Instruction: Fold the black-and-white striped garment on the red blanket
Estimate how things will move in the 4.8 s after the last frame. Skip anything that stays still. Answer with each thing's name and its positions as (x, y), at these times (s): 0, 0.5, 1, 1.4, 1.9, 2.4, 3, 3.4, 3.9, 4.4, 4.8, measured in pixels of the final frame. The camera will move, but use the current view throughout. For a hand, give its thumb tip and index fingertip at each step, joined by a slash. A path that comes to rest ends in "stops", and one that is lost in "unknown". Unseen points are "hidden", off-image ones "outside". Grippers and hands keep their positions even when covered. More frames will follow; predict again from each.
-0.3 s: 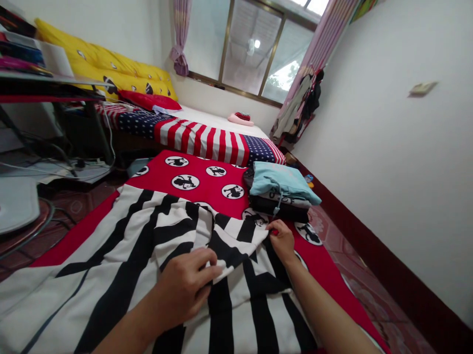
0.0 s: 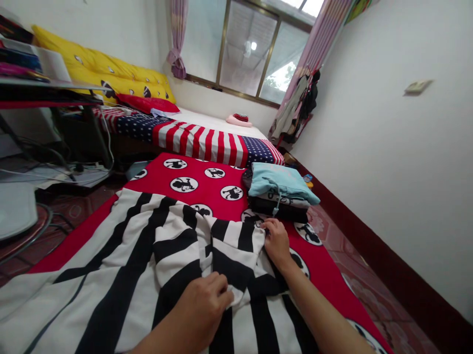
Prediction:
black-and-white striped garment: (181, 277) (168, 279) (191, 273) (190, 273) (188, 276) (186, 284) (190, 281) (185, 282) (182, 290) (184, 291) (187, 296)
left hand: (214, 303)/(230, 307) (194, 262)/(208, 262) (171, 214)/(182, 199) (173, 214)/(175, 206) (168, 217)/(171, 212) (165, 218)/(169, 215) (156, 228)/(161, 223) (147, 219)/(142, 219) (117, 235)/(132, 237) (113, 252)/(135, 248) (109, 261)/(128, 258)
right hand: (268, 235)/(260, 232) (208, 330)/(201, 287) (213, 311)/(209, 293) (204, 321)/(209, 293) (273, 236)/(271, 221) (275, 241)/(265, 232) (244, 252)/(240, 253) (213, 232)/(215, 221) (232, 233)/(222, 237) (186, 295)/(183, 269) (275, 307)/(255, 301)

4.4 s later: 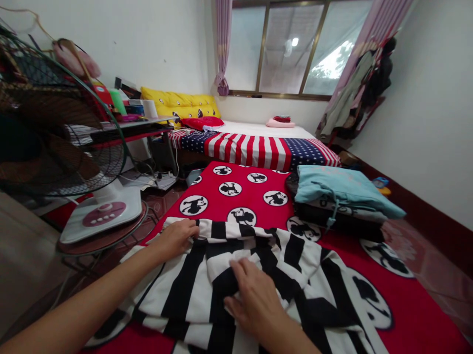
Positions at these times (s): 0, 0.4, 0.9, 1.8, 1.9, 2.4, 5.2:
black-and-white striped garment: (233, 287) (236, 291) (237, 289) (230, 291) (232, 294) (240, 291) (220, 284)
left hand: (182, 240)/(195, 240) (180, 246)/(191, 247) (230, 273)/(238, 252) (171, 215)/(173, 206) (168, 228)/(175, 223) (189, 220)/(189, 221) (166, 216)/(165, 213)
right hand: (235, 290)/(231, 266) (335, 337)/(308, 320) (297, 273)/(282, 276) (255, 252)/(250, 253) (250, 257)/(248, 262) (249, 260)/(244, 255) (306, 256)/(308, 265)

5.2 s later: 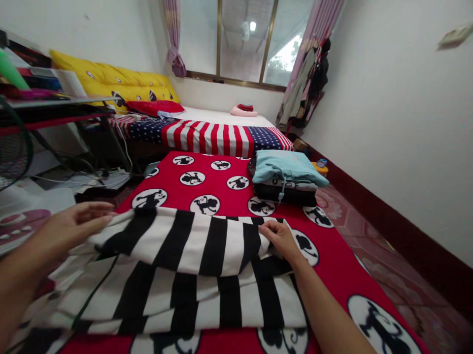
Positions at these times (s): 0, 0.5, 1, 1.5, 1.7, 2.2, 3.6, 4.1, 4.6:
black-and-white striped garment: (181, 270) (184, 278) (186, 268) (187, 267) (187, 264) (194, 260) (198, 252) (206, 268) (205, 257)
left hand: (107, 216)/(107, 213) (231, 241)/(234, 225) (237, 282)/(240, 256) (222, 266)/(239, 260) (231, 266)/(232, 276) (251, 265)/(261, 240) (248, 261)/(253, 237) (256, 266)/(254, 235) (245, 258)/(242, 230)
right hand: (260, 227)/(263, 234) (260, 227)/(261, 233) (272, 240)/(271, 232) (275, 227)/(275, 232) (272, 229)/(274, 232) (284, 220)/(282, 214) (275, 216)/(278, 216) (276, 216)/(283, 218) (242, 243)/(239, 229)

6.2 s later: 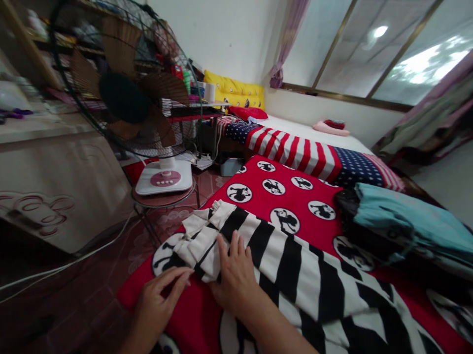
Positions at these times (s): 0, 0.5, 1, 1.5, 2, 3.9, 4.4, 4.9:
black-and-white striped garment: (277, 275) (248, 269) (266, 274) (262, 274) (281, 284) (346, 286) (381, 339) (366, 336)
right hand: (208, 289)/(215, 238) (197, 271)/(212, 235) (370, 285)/(369, 274) (367, 290)/(370, 298) (298, 287)/(296, 262) (321, 249)/(323, 234) outside outside

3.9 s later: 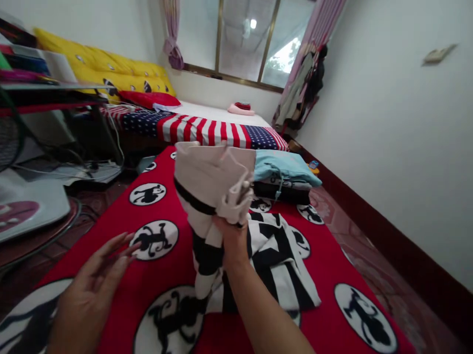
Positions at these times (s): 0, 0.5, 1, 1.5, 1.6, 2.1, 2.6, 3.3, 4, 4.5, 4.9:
black-and-white striped garment: (233, 234) (265, 254) (261, 258) (260, 260) (260, 259) (258, 257) (253, 259) (249, 259) (254, 242) (215, 215) (214, 230)
left hand: (126, 259)/(125, 238) (262, 265)/(265, 236) (255, 304)/(268, 259) (245, 273)/(254, 247) (246, 276)/(255, 246) (259, 280)/(261, 250) (248, 239)/(247, 220) (218, 219)/(214, 214) (206, 214)/(221, 209) (88, 211)/(108, 196) (129, 194)/(137, 184)
right hand: (213, 215)/(219, 201) (293, 275)/(284, 262) (278, 285)/(279, 297) (261, 209)/(264, 218) (257, 208)/(264, 217) (264, 202)/(266, 205) (259, 223)/(264, 210) (262, 227)/(262, 218) (275, 220)/(275, 212) (260, 218)/(258, 219) (272, 207)/(276, 195)

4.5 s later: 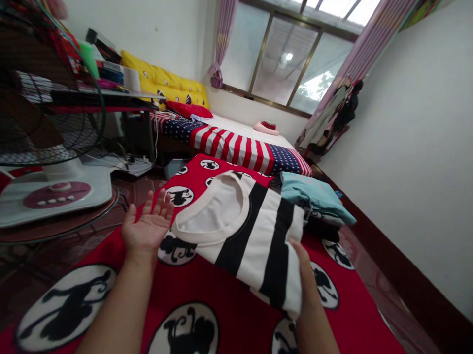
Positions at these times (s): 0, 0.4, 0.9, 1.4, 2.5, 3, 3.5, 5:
black-and-white striped garment: (244, 234) (241, 250) (236, 257) (235, 251) (241, 251) stops
left hand: (135, 204)/(152, 193) (174, 197)/(181, 189) (258, 230)/(258, 217) (259, 229)/(259, 217) (242, 191)/(241, 184) (250, 200)/(251, 197) (275, 229)/(270, 219) (256, 245)/(257, 226)
right hand: (286, 247)/(282, 247) (309, 241)/(312, 228) (266, 229)/(267, 221) (266, 228)/(266, 222) (286, 227)/(287, 224) (285, 233)/(282, 227) (285, 224)/(283, 217) (275, 224)/(272, 224)

